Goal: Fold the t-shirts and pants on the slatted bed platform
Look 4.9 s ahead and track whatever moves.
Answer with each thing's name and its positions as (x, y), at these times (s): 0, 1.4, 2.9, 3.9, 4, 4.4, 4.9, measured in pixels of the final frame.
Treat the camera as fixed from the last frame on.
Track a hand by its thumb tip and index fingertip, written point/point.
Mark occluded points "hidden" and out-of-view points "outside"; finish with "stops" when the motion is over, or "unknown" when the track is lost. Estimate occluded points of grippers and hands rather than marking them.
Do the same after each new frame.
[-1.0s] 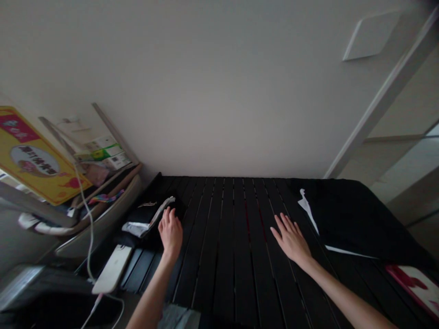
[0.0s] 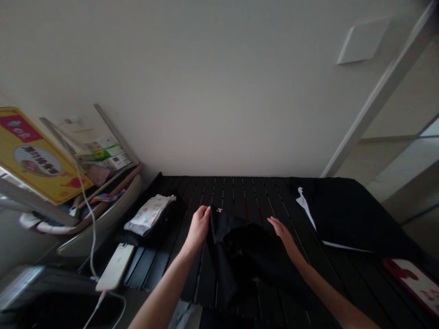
black t-shirt with SUNDAY FUNDAY print: (244, 251) (247, 269) (241, 238) (261, 237) (262, 236) (261, 237) (251, 239)
left hand: (210, 208)/(212, 216) (201, 230)/(207, 238) (205, 217)/(203, 210) (252, 223)/(250, 207) (253, 235)/(251, 218) (254, 244)/(248, 224) (239, 238)/(230, 221)
right hand: (271, 233)/(269, 219) (280, 238)/(279, 242) (204, 304)/(195, 274) (268, 245)/(271, 231) (277, 226)/(282, 216) (279, 209)/(281, 209) (241, 204)/(238, 194)

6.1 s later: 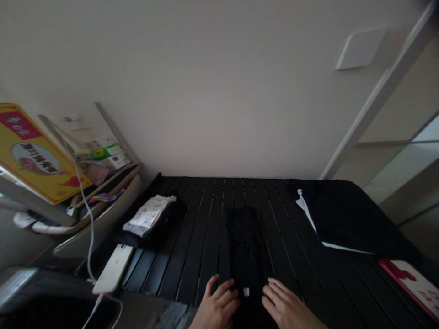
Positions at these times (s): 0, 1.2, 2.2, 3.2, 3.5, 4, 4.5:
black t-shirt with SUNDAY FUNDAY print: (246, 251) (250, 252) (349, 209) stops
white patterned t-shirt with mint collar: (150, 212) (150, 212) (150, 212) (154, 209) (174, 193) (239, 260) (240, 265)
left hand: (238, 320)/(246, 307) (234, 257)/(230, 241) (301, 246)/(285, 220) (153, 214)/(153, 217) (163, 198)/(162, 197) (215, 214)/(211, 210) (234, 227)/(236, 227)
right hand: (277, 310)/(258, 304) (266, 250)/(270, 245) (339, 206)/(355, 196) (280, 236)/(283, 224) (280, 236)/(283, 224) (283, 235)/(285, 225) (259, 250)/(259, 255)

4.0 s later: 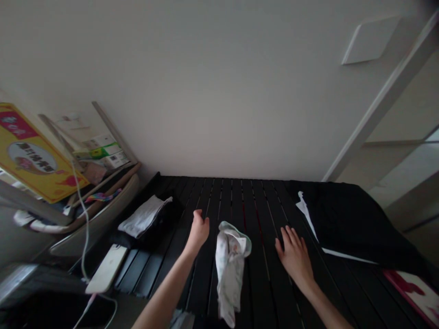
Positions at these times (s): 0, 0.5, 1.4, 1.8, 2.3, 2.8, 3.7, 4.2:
white patterned t-shirt with mint collar: (231, 267) (233, 272) (256, 289) (241, 260) (237, 253) (237, 253) (253, 253) (261, 252)
left hand: (209, 217)/(205, 213) (228, 231)/(230, 231) (202, 257)/(204, 250) (213, 218)/(218, 210) (210, 219)/(207, 208) (205, 214)/(201, 205) (226, 202)/(223, 190) (251, 222)/(245, 208)
right hand: (279, 240)/(283, 229) (254, 256)/(254, 261) (274, 244)/(280, 251) (255, 230)/(254, 212) (255, 237)/(257, 227) (250, 244)/(248, 228) (216, 317)/(230, 276) (245, 302)/(249, 280)

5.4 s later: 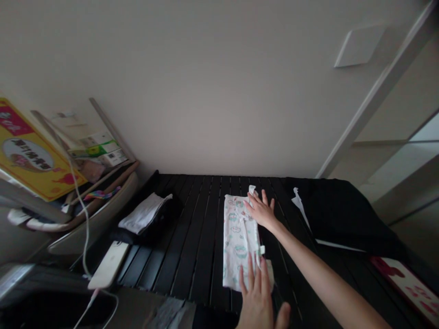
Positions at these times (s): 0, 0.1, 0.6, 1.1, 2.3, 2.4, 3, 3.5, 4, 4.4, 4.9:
white patterned t-shirt with mint collar: (242, 242) (243, 243) (242, 239) (242, 249) (241, 238) (242, 237) (276, 223) (358, 214) (351, 215) stops
light gray buttoned t-shirt: (144, 213) (144, 213) (144, 213) (144, 213) (144, 213) (144, 213) (144, 213) (144, 213) (144, 213) (141, 215) (188, 189)
left hand: (284, 310)/(265, 263) (268, 310)/(251, 269) (232, 280)/(236, 250) (236, 325)/(245, 285) (225, 234)/(224, 224) (224, 235)/(223, 231) (269, 227)/(272, 225) (294, 227)/(298, 207) (204, 216)/(206, 208) (164, 207)/(165, 203) (172, 195)/(174, 190)
right hand: (245, 203)/(247, 194) (237, 203)/(238, 194) (250, 268)/(242, 244) outside/(247, 289) (252, 236)/(252, 225) (258, 234)/(261, 232) (295, 214)/(293, 214) (319, 209)/(322, 199) (261, 236)/(265, 223) stops

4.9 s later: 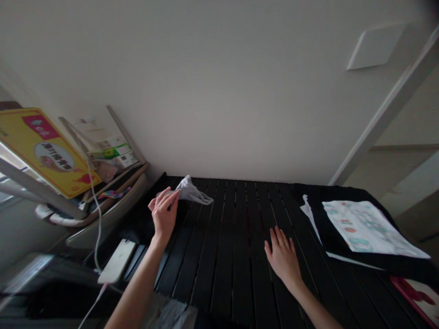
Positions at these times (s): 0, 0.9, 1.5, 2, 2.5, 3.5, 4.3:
light gray buttoned t-shirt: (192, 192) (242, 238) (249, 235) (254, 228) (246, 199) (241, 237) (243, 244)
left hand: (176, 198)/(178, 193) (239, 237)/(239, 228) (246, 240)/(239, 227) (208, 229)/(209, 224) (205, 190)/(202, 176) (206, 245)/(207, 235) (228, 241)/(228, 227)
right hand: (267, 243)/(271, 230) (244, 244)/(242, 238) (271, 229)/(266, 223) unknown

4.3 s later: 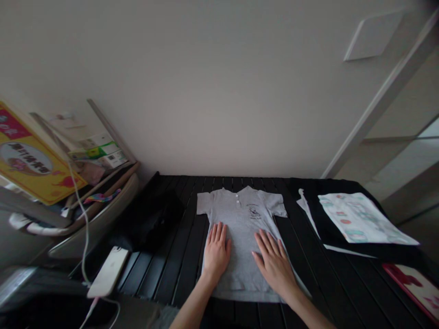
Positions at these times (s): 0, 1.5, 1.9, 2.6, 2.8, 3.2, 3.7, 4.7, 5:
light gray buttoned t-shirt: (244, 242) (258, 249) (258, 239) (257, 245) (250, 244) (244, 249) (245, 246) (242, 248) (242, 248)
left hand: (228, 241)/(227, 226) (255, 216)/(253, 204) (277, 250)/(275, 230) (317, 314)/(301, 269) (304, 314)/(281, 261) (268, 312)/(257, 277) (271, 306)/(273, 285) (256, 307)/(258, 279) (239, 306)/(243, 277)
right hand: (255, 254)/(256, 234) (239, 312)/(244, 282) (275, 226)/(281, 215) (266, 209)/(274, 201) (243, 202)/(250, 190) (220, 227)/(220, 211) (238, 211)/(234, 202) (227, 213)/(226, 200) (240, 254)/(233, 231)

